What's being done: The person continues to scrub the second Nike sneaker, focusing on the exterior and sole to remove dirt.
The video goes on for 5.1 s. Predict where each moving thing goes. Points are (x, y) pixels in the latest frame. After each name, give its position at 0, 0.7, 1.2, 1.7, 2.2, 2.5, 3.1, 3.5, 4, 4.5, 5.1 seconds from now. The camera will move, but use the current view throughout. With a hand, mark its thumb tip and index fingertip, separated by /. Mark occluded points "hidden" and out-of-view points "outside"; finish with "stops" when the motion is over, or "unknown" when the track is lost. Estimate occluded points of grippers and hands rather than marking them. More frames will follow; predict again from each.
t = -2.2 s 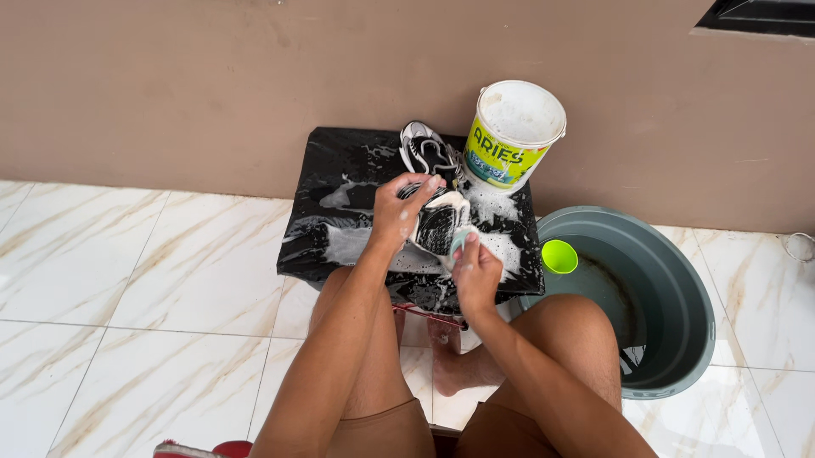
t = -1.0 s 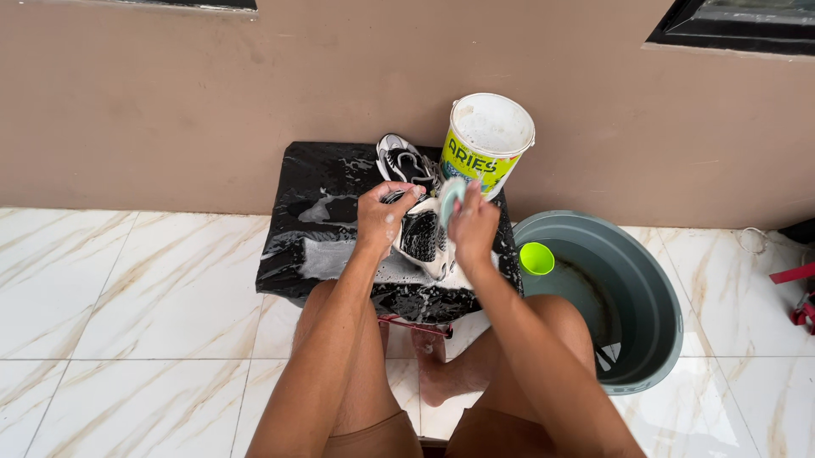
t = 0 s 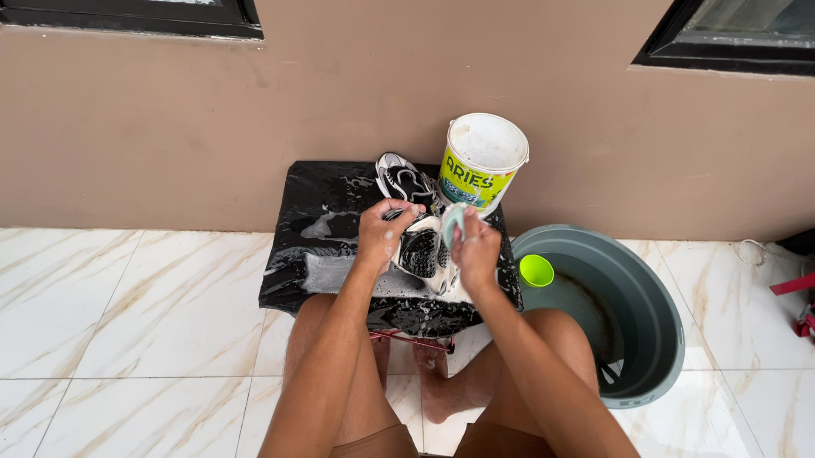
pale green scrub brush: (452, 224) (451, 244) (442, 268) (442, 271) (450, 225) (441, 266) (440, 254) (463, 240) (460, 247) (438, 261) (456, 243)
left hand: (421, 209)/(416, 205) (425, 210)/(420, 207) (422, 214)/(416, 210) (421, 210)/(416, 207) (426, 211)/(421, 208) (416, 201)/(416, 208) (403, 208)/(425, 215) (409, 208)/(427, 217) (414, 210)/(432, 222) (412, 208)/(429, 219) (406, 214)/(426, 219)
right hand: (473, 207)/(450, 234) (470, 231)/(449, 253) (450, 265)/(426, 288) (451, 267)/(426, 290) (473, 218)/(441, 239) (450, 264)/(427, 288) (434, 240)/(435, 260) (460, 228)/(463, 246) (460, 236)/(461, 255) (438, 249)/(438, 268) (456, 232)/(454, 254)

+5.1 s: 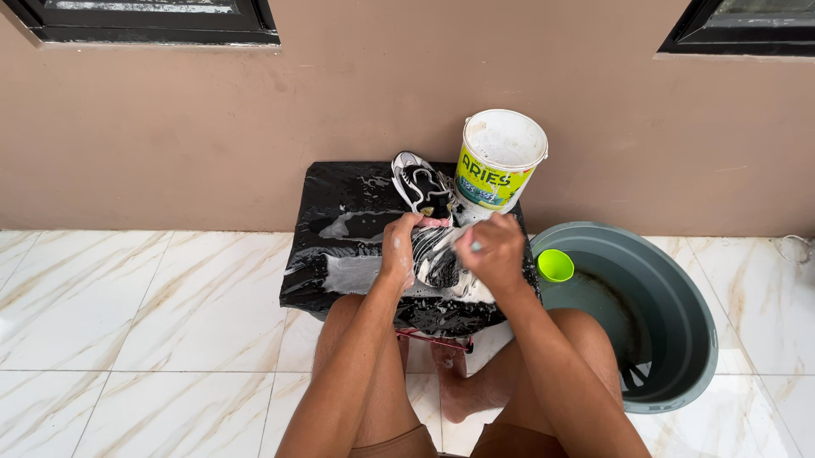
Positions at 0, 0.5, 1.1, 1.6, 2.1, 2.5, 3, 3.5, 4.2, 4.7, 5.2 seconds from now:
black and white sneaker: (437, 257) (433, 250) (439, 247) (437, 250) (430, 245) (433, 246) (435, 250) (428, 243) (430, 250) stops
pale green scrub brush: (471, 243) (447, 269) (426, 287) (477, 240) (462, 254) (446, 272) (469, 244) (451, 242) (453, 247) (446, 270) (465, 242)
left hand: (421, 214)/(441, 219) (422, 213)/(443, 221) (412, 210)/(432, 214) (416, 208)/(435, 211) (406, 207)/(425, 210) (405, 216)/(423, 216) (424, 222)/(411, 206) (434, 222)/(427, 216) (417, 213)/(423, 215) (400, 214)/(410, 216) (409, 214)/(417, 215)
right hand: (472, 232)/(469, 253) (448, 254)/(446, 272) (410, 295)/(425, 309) (480, 229)/(475, 252) (465, 242)/(458, 268) (449, 255)/(444, 286) (468, 232)/(469, 259) (440, 228)/(443, 253) (445, 236)/(443, 253) (438, 261)/(443, 282) (464, 229)/(460, 252)

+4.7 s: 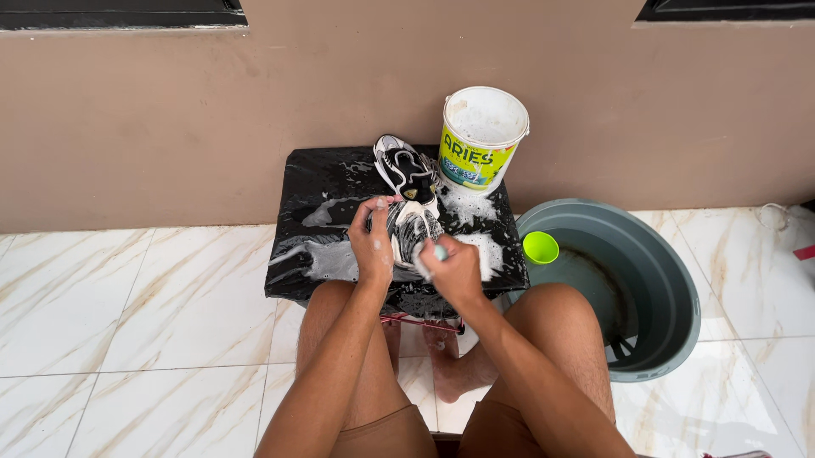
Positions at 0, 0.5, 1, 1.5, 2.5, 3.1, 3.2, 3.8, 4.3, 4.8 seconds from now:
pale green scrub brush: (433, 253) (451, 224) (428, 245) (432, 252) (443, 220) (429, 232) (441, 217) (420, 243) (433, 248) (457, 225)
left hand: (382, 198)/(393, 200) (391, 198)/(400, 199) (389, 199)/(397, 199) (385, 200)/(394, 202) (392, 200)/(409, 203) (394, 192)/(412, 194) (392, 191)/(409, 192) (385, 190)/(401, 189) (386, 191)/(401, 190) (395, 200)/(412, 200)
right hand: (424, 244)/(430, 265) (449, 211)/(447, 234) (411, 239)/(426, 254) (427, 240)/(428, 263) (438, 202)/(438, 228) (425, 219)/(420, 241) (442, 198)/(436, 226) (417, 230)/(413, 250) (432, 234)/(429, 257) (462, 213)/(463, 231)

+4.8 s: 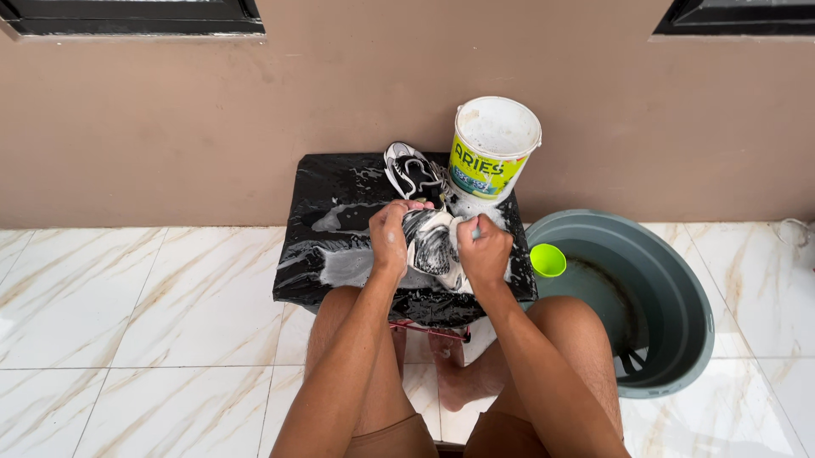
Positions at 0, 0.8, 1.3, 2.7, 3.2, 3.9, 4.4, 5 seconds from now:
pale green scrub brush: (469, 233) (445, 262) (458, 229) (450, 219) (426, 261) (425, 254) (453, 263) (450, 268)
left hand: (407, 206)/(424, 206) (396, 209)/(416, 206) (388, 204)/(410, 211) (367, 203)/(408, 209) (362, 203)/(405, 204) (370, 206)/(414, 211) (366, 208)/(410, 209) (362, 209)/(404, 209)
right hand: (474, 220)/(475, 239) (444, 250)/(445, 266) (464, 219)/(455, 237) (459, 207)/(453, 228) (429, 248)/(425, 269) (433, 242)/(427, 266) (461, 247)/(450, 270) (460, 256)/(449, 277)

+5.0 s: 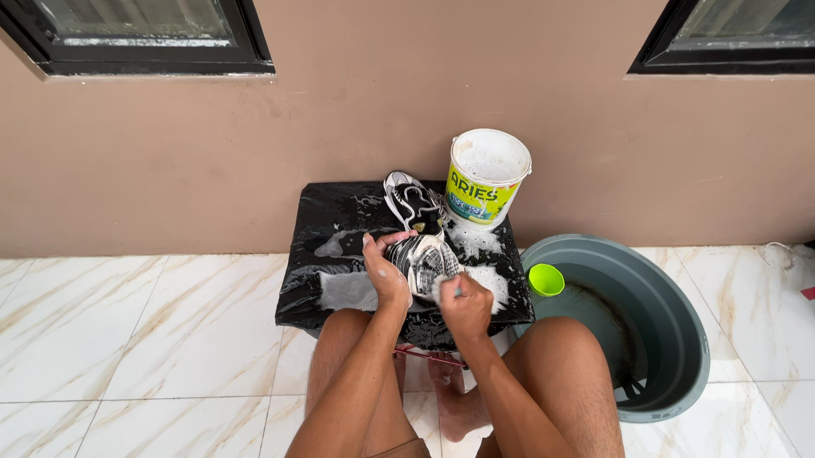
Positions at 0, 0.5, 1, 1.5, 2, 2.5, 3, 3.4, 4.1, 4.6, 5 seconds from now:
pale green scrub brush: (450, 290) (467, 291) (453, 262) (454, 242) (451, 242) (457, 269) (457, 271) (451, 259) (460, 267) (470, 270) (469, 253)
left hand: (365, 234)/(405, 234) (367, 232)/(408, 232) (371, 234)/(405, 233) (374, 231)/(401, 232) (379, 230)/(407, 232) (380, 226)/(407, 228) (380, 221)/(407, 224) (384, 219)/(409, 222) (387, 221)/(411, 226) (400, 225)/(425, 236) (402, 225)/(426, 239)
right hand: (460, 278)/(449, 300) (471, 278)/(468, 300) (459, 253)/(455, 273) (450, 229)/(453, 252) (444, 229)/(448, 251) (445, 259)/(455, 278) (452, 257)/(449, 278) (457, 237)/(450, 259) (473, 249)/(465, 263) (486, 255)/(481, 273) (469, 236)/(470, 263)

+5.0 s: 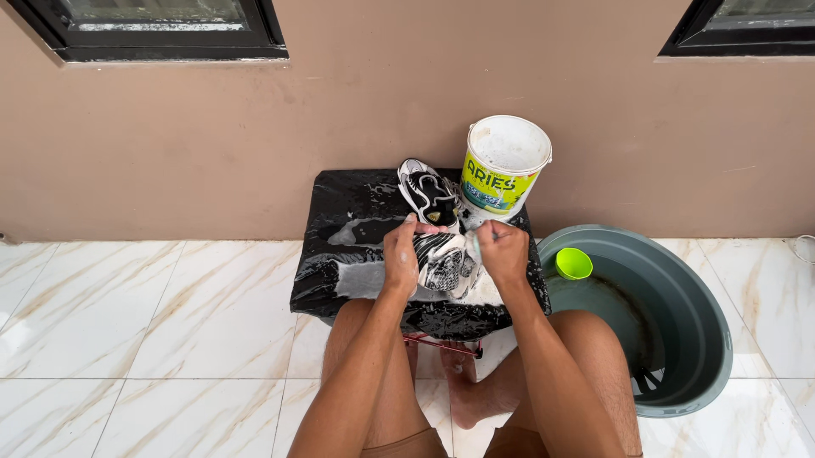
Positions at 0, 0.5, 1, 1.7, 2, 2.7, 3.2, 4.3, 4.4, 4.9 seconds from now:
black and white sneaker: (444, 262) (437, 258) (437, 255) (423, 255) (424, 256) (420, 257) (421, 256) (425, 255) stops
pale green scrub brush: (480, 243) (462, 244) (473, 267) (462, 258) (462, 277) (461, 276) (448, 288) (446, 249) (451, 263) (454, 229)
left hand: (412, 214)/(436, 228) (408, 213)/(433, 224) (399, 213)/(425, 222) (380, 211)/(401, 217) (381, 211)/(400, 217) (407, 219)/(394, 220) (403, 217)/(394, 220) (416, 217)/(408, 216) (418, 215)/(411, 215) (384, 197)/(426, 212)
right hand: (480, 226)/(481, 254) (476, 226)/(463, 251) (489, 248)/(472, 264) (463, 247)/(460, 260) (465, 266)/(467, 277) (465, 259)/(461, 275) (454, 274)/(444, 290) (458, 238)/(448, 259) (464, 253)/(453, 272) (469, 214)/(451, 242)

